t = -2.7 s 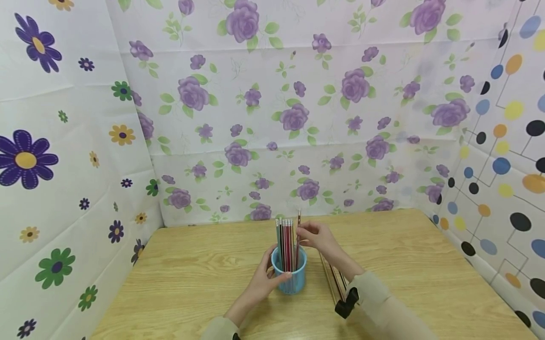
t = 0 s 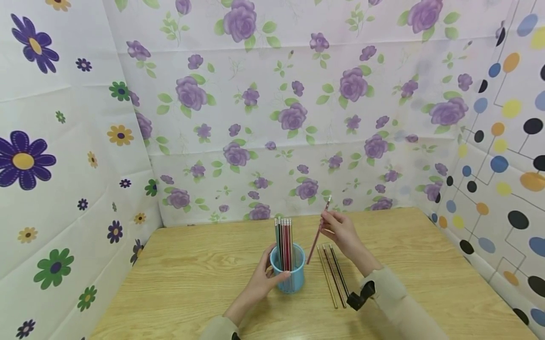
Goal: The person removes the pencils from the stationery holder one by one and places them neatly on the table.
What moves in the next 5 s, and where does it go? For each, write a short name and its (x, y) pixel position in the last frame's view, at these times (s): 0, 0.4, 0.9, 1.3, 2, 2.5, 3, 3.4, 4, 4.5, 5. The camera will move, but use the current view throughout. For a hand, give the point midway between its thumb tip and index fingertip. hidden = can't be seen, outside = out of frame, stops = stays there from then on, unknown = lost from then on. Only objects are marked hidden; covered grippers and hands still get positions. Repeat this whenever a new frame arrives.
red striped pencil: (319, 230) (323, 233) (326, 236) (331, 241) (337, 245) (340, 252) (342, 260) (346, 264) (349, 272) stops
right hand: (317, 213) (321, 217) (324, 220) (327, 223) (333, 227) (333, 232) (334, 239) (334, 243) (337, 252) stops

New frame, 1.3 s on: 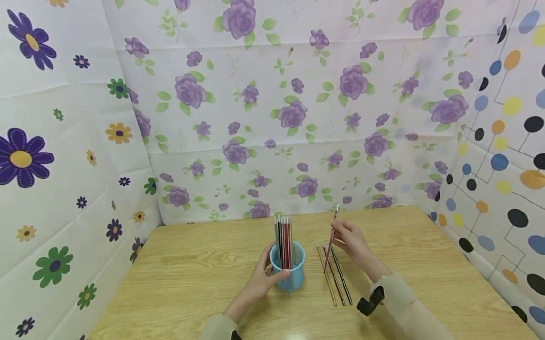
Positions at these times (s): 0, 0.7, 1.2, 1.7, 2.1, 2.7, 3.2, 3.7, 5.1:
red striped pencil: (330, 239) (337, 243) (340, 250) (342, 259) (345, 262) (349, 270) (349, 272) (348, 273) (347, 276)
right hand: (327, 221) (333, 226) (333, 231) (333, 237) (334, 241) (336, 250) (337, 252) (335, 254) (328, 241)

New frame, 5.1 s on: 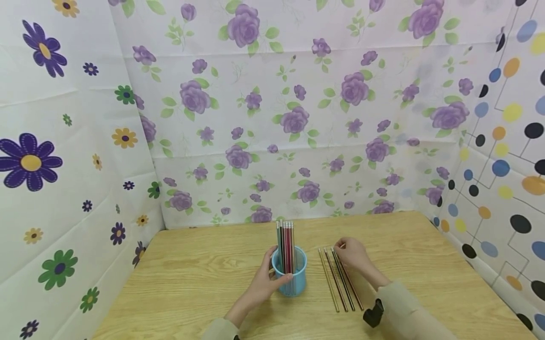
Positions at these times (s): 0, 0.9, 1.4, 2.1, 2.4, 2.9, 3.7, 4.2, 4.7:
yellow pencil: (293, 254) (293, 254) (293, 254) (293, 254) (293, 254) (294, 253) (297, 252) (299, 249) (301, 246)
right hand: (330, 246) (308, 237) (301, 240) (297, 235) (292, 236) (288, 239) (292, 236) (295, 232) (296, 230)

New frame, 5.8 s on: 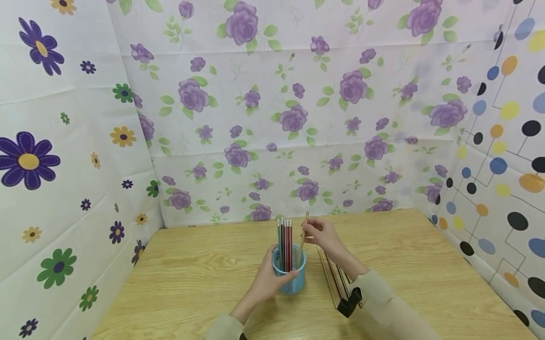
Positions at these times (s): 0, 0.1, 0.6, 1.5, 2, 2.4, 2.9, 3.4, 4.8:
yellow pencil: (303, 238) (304, 237) (308, 236) (314, 232) (319, 226) (324, 223) (329, 222) (333, 223) (342, 240)
right hand: (299, 223) (300, 222) (306, 218) (316, 211) (320, 209) (324, 208) (329, 206) (332, 209) (338, 223)

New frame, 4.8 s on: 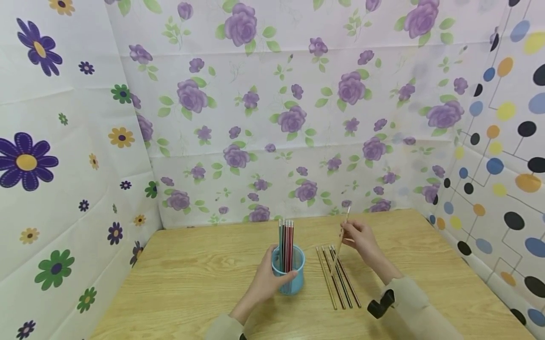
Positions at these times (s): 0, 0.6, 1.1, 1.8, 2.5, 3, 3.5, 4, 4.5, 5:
yellow pencil: (341, 240) (344, 249) (348, 256) (354, 265) (353, 270) (353, 270) (353, 273) stops
right hand: (336, 223) (338, 229) (338, 233) (341, 242) (341, 250) stops

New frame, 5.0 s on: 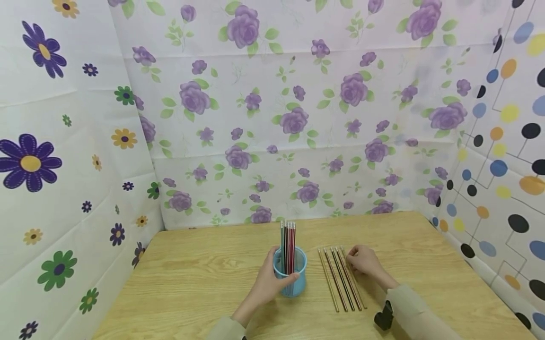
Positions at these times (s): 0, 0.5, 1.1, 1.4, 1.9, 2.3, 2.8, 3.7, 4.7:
right hand: (344, 255) (344, 245) (336, 238) (333, 236) (325, 234) (315, 234) (302, 239) (289, 241) (293, 238)

